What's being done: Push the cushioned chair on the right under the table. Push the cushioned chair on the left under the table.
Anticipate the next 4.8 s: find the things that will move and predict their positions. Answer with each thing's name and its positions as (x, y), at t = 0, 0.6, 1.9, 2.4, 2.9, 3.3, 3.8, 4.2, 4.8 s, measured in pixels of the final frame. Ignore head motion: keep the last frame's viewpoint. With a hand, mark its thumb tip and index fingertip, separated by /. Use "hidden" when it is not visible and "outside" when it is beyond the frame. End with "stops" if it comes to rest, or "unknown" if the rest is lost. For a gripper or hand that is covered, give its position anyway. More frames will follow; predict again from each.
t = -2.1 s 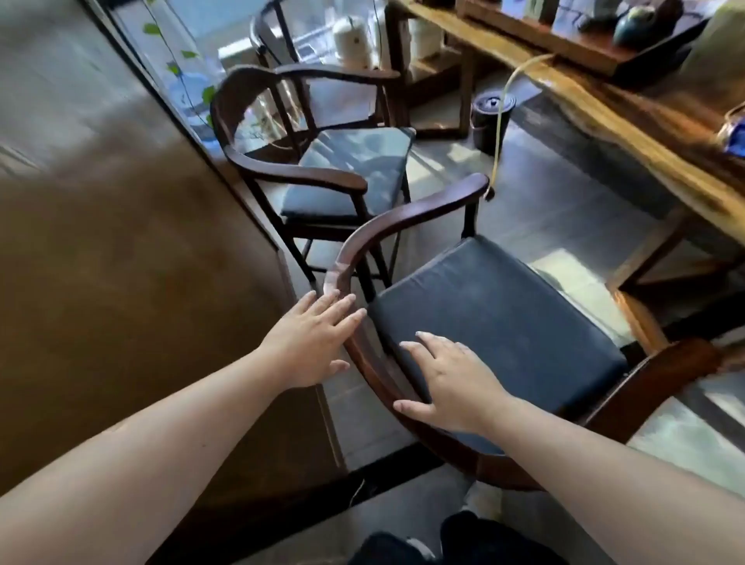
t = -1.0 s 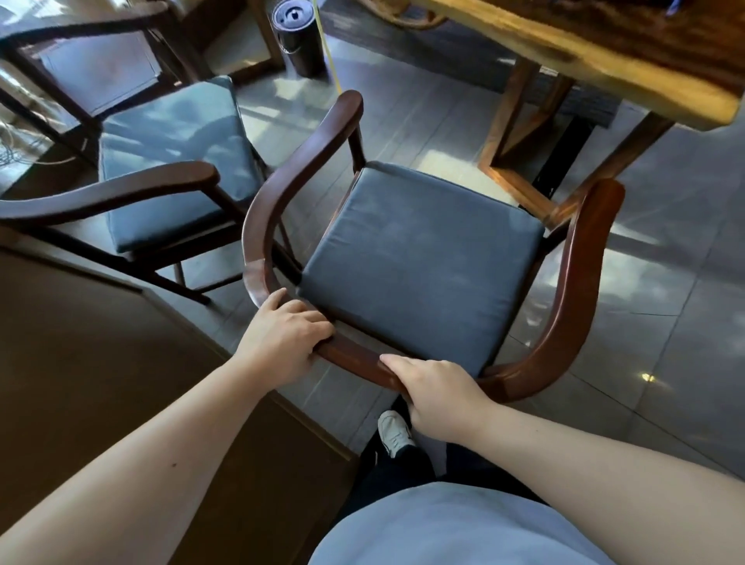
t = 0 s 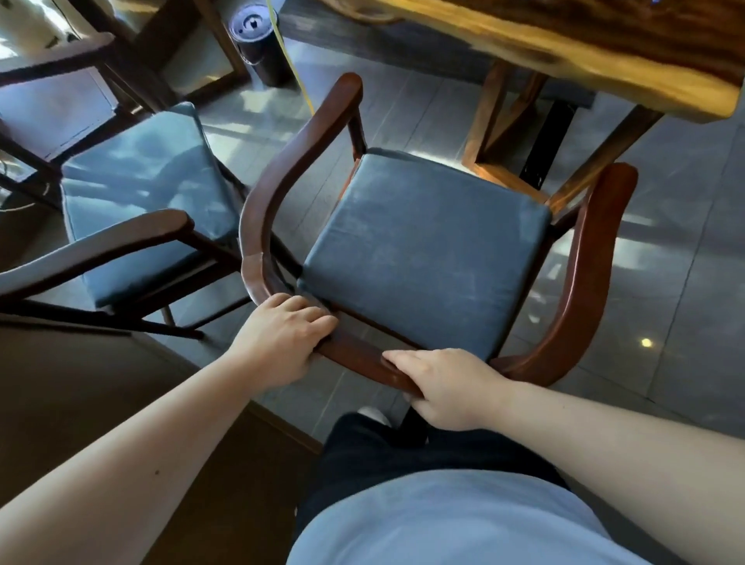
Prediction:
wooden armchair with blue cushion: (421, 256) (395, 234) (429, 174) (455, 169) (459, 174) (465, 172) (489, 193) stops
left hand: (313, 351)/(332, 328) (291, 315)/(295, 308) (320, 222)/(323, 210) (364, 235)/(364, 217) (367, 239)/(368, 219) (357, 250)/(372, 199) (245, 273)/(227, 220) (117, 275)/(96, 234) (68, 260)/(50, 225)
right hand: (407, 392)/(383, 349) (402, 389)/(398, 356) (430, 283)/(451, 280) (483, 280)/(504, 271) (479, 285)/(494, 275) (446, 278)/(460, 224) (314, 246)/(297, 190) (198, 262)/(181, 219) (117, 247)/(100, 211)

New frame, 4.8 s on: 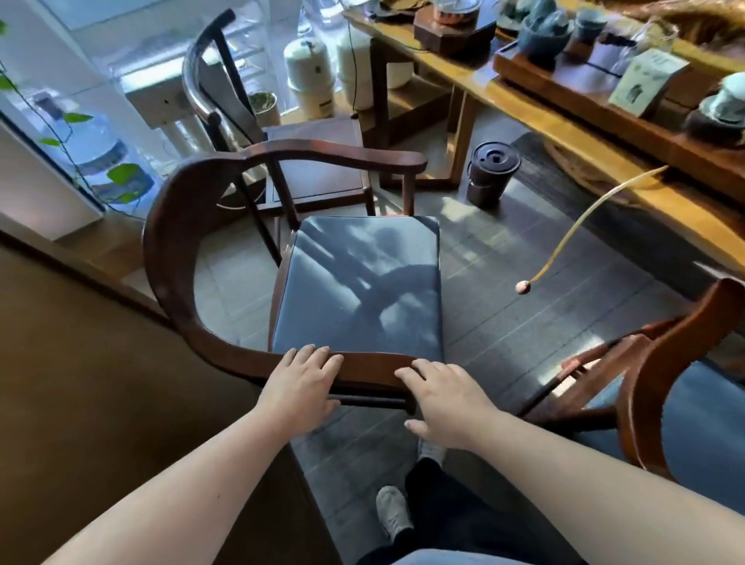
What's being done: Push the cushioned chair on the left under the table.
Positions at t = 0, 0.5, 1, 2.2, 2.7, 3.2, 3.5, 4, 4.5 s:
wooden armchair with blue cushion: (359, 285) (359, 285) (359, 288) (414, 287) (416, 282) (406, 283) (416, 283) (465, 278) (484, 272)
left hand: (343, 396)/(341, 346) (326, 386)/(323, 331) (301, 380)/(303, 355) (458, 386)/(443, 364) (361, 398)/(360, 356) (288, 347)/(288, 347) (317, 353)/(318, 352) (385, 341)/(388, 342) (415, 337)/(430, 327)
right hand: (402, 419)/(399, 366) (371, 389)/(365, 327) (348, 386)/(349, 353) (500, 363)/(483, 340) (427, 400)/(416, 365) (371, 411)/(387, 393) (406, 415)/(415, 398) (480, 409)/(484, 389) (492, 396)/(496, 366)

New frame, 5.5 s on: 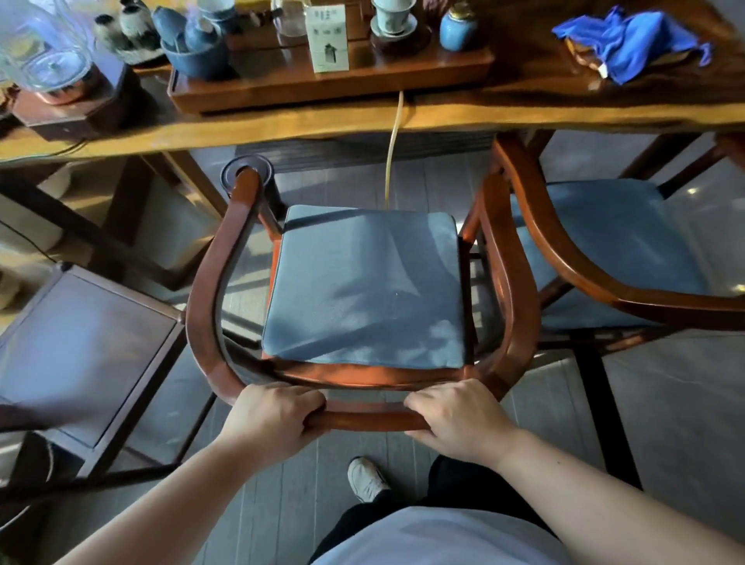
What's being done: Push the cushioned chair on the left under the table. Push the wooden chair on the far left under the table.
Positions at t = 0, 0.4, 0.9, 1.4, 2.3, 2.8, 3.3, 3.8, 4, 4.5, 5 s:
wooden armchair with blue cushion: (367, 289) (371, 265) (372, 247) (371, 251) (280, 255) stops
wooden chair with bare seat: (79, 355) (79, 355) (79, 355) (79, 355) (79, 355) (79, 355) (79, 355) (79, 355) (69, 355) (84, 355) (120, 331)
left hand: (323, 424)/(308, 415) (350, 384)/(340, 364) (358, 342)/(344, 324) (359, 351)/(345, 333) (295, 359)/(279, 316) (118, 369)/(93, 334) outside outside outside outside outside
right hand: (408, 431)/(418, 412) (434, 368)/(436, 349) (435, 329)/(437, 310) (437, 341)/(439, 319) (349, 351)/(340, 292) (209, 338)/(198, 297) (27, 403)/(11, 370) outside outside outside outside

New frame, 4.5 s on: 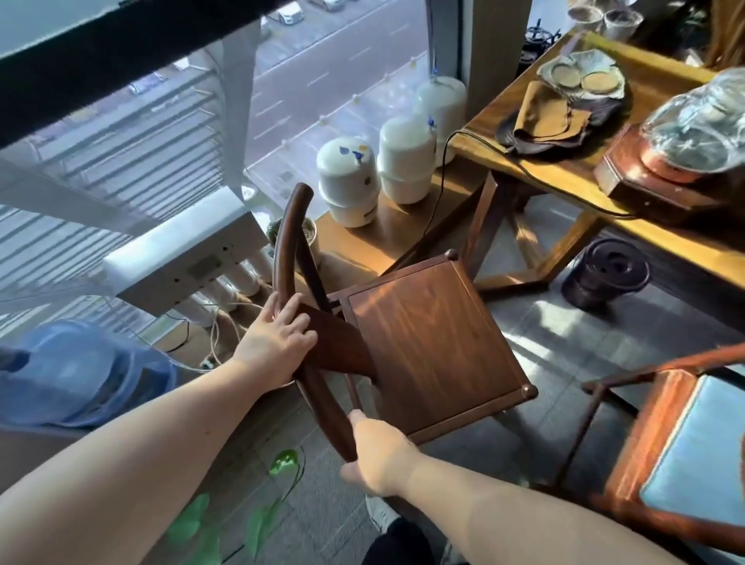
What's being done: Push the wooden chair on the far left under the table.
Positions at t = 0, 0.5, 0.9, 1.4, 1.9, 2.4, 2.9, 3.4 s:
wooden chair with bare seat: (428, 347) (468, 354) (478, 359) (475, 358) (474, 359) (484, 362) (521, 355) (537, 346)
left hand: (290, 354)/(299, 346) (420, 438)/(425, 421) (448, 475)/(450, 446) (382, 407)/(403, 382) (376, 380)/(379, 376) (394, 379)/(399, 383) (451, 362)/(456, 368) (477, 346)/(481, 352)
right hand: (345, 469)/(353, 424) (544, 531)/(509, 470) (599, 562)/(575, 527) (505, 513)/(516, 481) (504, 509)/(510, 500) (516, 508)/(520, 499) (577, 497)/(577, 488) (612, 481)/(611, 474)

